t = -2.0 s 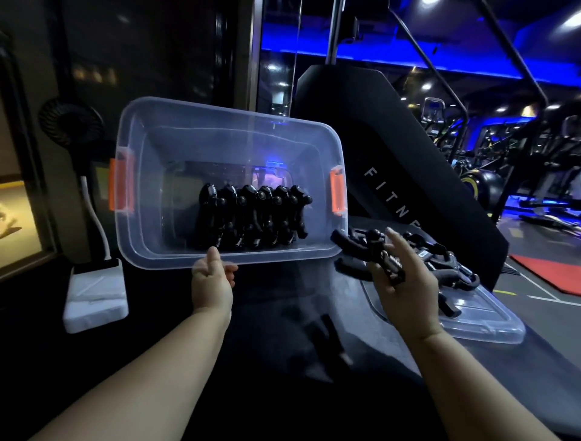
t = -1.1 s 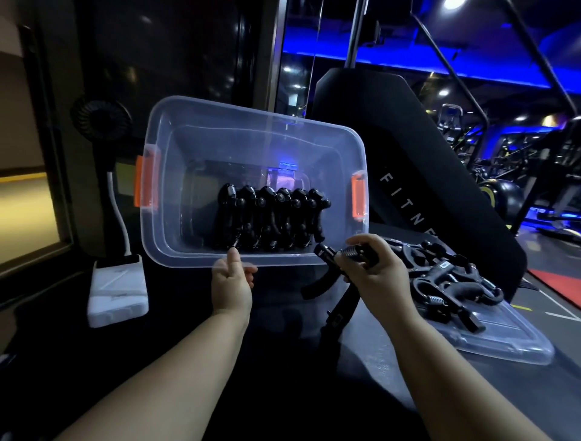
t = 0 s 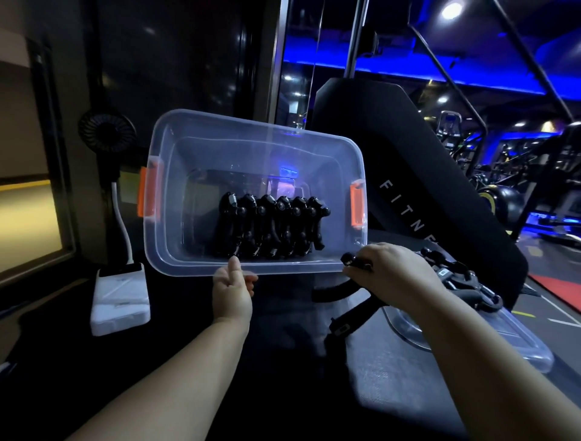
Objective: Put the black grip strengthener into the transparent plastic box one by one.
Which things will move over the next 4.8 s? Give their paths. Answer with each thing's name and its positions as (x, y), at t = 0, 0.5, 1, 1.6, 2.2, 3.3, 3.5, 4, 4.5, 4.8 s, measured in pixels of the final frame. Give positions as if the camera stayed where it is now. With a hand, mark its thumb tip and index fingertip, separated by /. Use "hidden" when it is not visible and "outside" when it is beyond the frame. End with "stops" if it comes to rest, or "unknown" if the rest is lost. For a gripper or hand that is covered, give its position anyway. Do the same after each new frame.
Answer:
black grip strengthener: (356, 293) (391, 333) (387, 347) (320, 234) (232, 220) (217, 224) stops
right hand: (341, 266)/(362, 269) (374, 317)/(380, 301) (373, 342)/(387, 342) (322, 235)/(324, 228) (229, 227)/(240, 219) (222, 220)/(223, 194) (225, 217)/(225, 202) (221, 204)/(229, 192) (204, 246)/(220, 187) (206, 242)/(218, 189)

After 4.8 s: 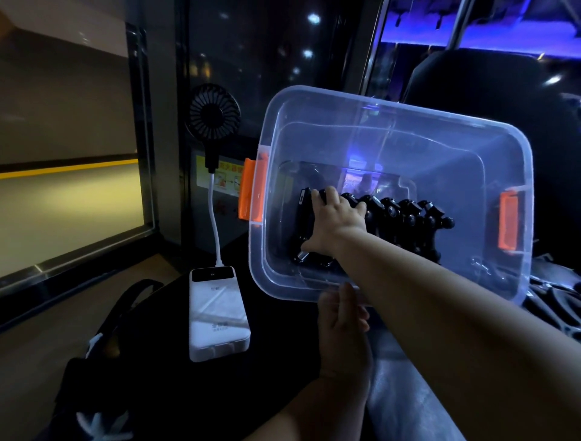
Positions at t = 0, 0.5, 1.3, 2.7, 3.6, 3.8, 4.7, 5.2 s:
black grip strengthener: hidden hidden outside (558, 376) (525, 359) (513, 350) (388, 201) (299, 214)
right hand: (299, 248)/(316, 185) (349, 233)/(371, 200) outside (517, 388)/(539, 366) (552, 327)/(527, 334) (530, 362)/(516, 325) (375, 193)/(375, 190) (292, 208)/(303, 200)

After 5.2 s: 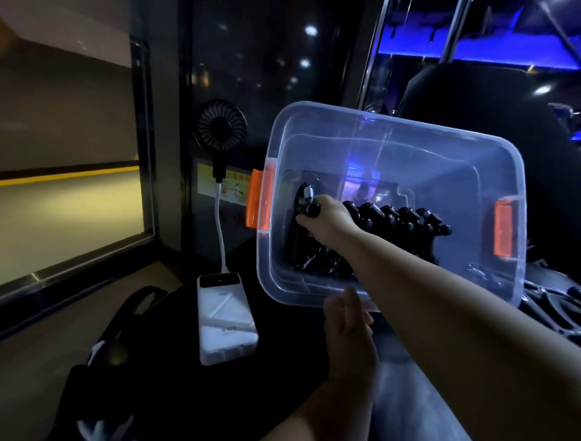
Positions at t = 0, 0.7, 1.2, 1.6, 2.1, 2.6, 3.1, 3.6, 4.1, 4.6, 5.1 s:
black grip strengthener: outside outside outside outside outside outside outside outside outside outside (549, 385)
left hand: (346, 290)/(362, 303) (345, 291)/(358, 301) (338, 291)/(349, 297) (339, 286)/(352, 295) (336, 282)/(348, 294) stops
right hand: (295, 215)/(306, 208) (295, 231)/(302, 191) (293, 233)/(303, 190) (351, 228)/(361, 207) (541, 325)/(555, 319) (566, 357)/outside (575, 359)/(560, 348) (567, 355)/outside (528, 366)/outside (527, 355)/outside (564, 360)/(544, 340)

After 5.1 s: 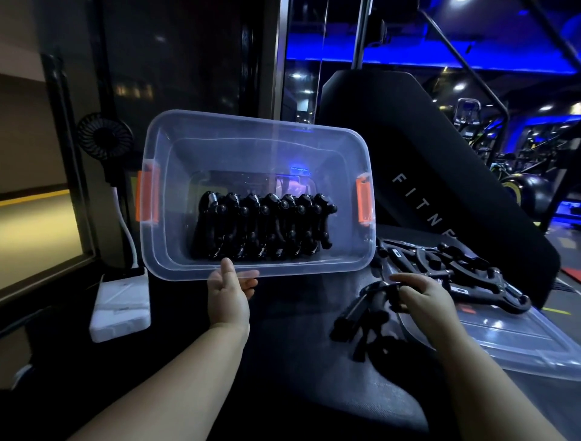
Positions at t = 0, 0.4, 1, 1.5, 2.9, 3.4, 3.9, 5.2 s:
transparent plastic box with orange latches: (257, 196) (257, 196) (257, 197) (256, 196) (255, 194) hidden hidden (271, 213)
black grip strengthener: (370, 307) (353, 310) (346, 283) (349, 289) (185, 206) (200, 222) (209, 231) (209, 231)
left hand: (222, 259)/(235, 265) (222, 258)/(235, 265) (222, 259)/(235, 266) (222, 259)/(235, 265) (200, 272)/(212, 269) unknown
right hand: (402, 293)/(388, 281) (375, 319)/(367, 298) (360, 295)/(364, 289) (358, 299)/(374, 294) (192, 233)/(193, 198) unknown

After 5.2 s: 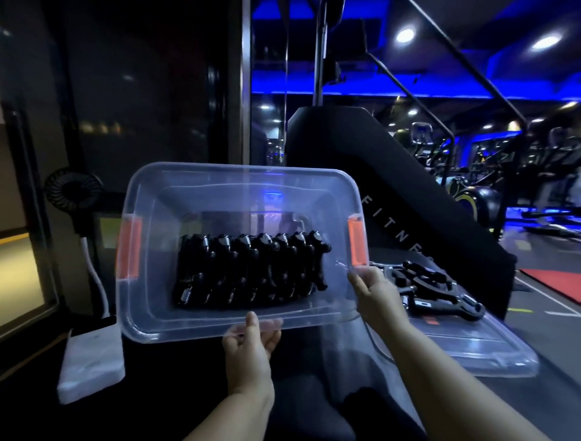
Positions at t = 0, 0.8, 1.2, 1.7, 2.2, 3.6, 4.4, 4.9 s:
transparent plastic lid: (445, 327) (452, 336) (462, 351) (483, 382) (498, 404) (474, 397) stops
black grip strengthener: hidden (428, 330) (428, 330) (428, 330) (428, 330) (427, 348) (430, 344) (346, 288)
left hand: (249, 313)/(252, 318) (270, 314)/(276, 316) (270, 315)/(275, 318) (270, 317)/(276, 318) (269, 317)/(276, 320) (269, 316)/(273, 319) (269, 316)/(273, 320) (270, 321)/(261, 328)
right hand: (351, 272)/(351, 278) (397, 330)/(414, 351) (397, 339)/(421, 364) (405, 365)/(438, 395) (409, 385)/(451, 421) (398, 336)/(430, 333) (419, 313)/(422, 312) (359, 282)/(365, 264)

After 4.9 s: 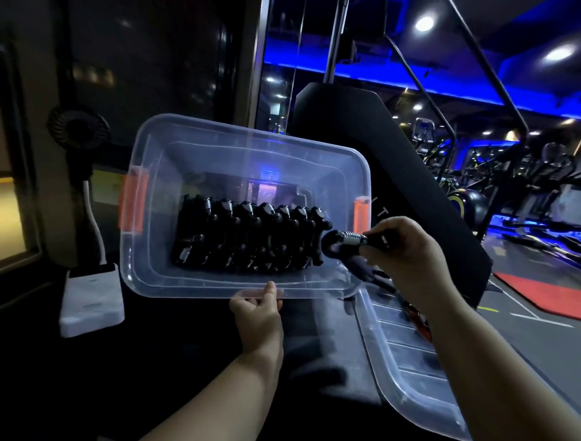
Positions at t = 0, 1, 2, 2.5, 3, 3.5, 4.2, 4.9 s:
black grip strengthener: (359, 252) (277, 202) (281, 202) (290, 203) stops
black grip strengthener: (486, 345) (486, 345) (486, 345) (486, 345) (486, 345) (476, 349) (457, 353) (438, 326)
left hand: (268, 283)/(260, 289) (238, 284)/(256, 286) stops
right hand: (361, 255)/(371, 238) (285, 203)/(278, 195) (284, 208)/(288, 189) (311, 241)/(311, 227) (404, 307)/(409, 305) (409, 329)/(409, 323) (423, 317)/(454, 323) (413, 313)/(452, 300)

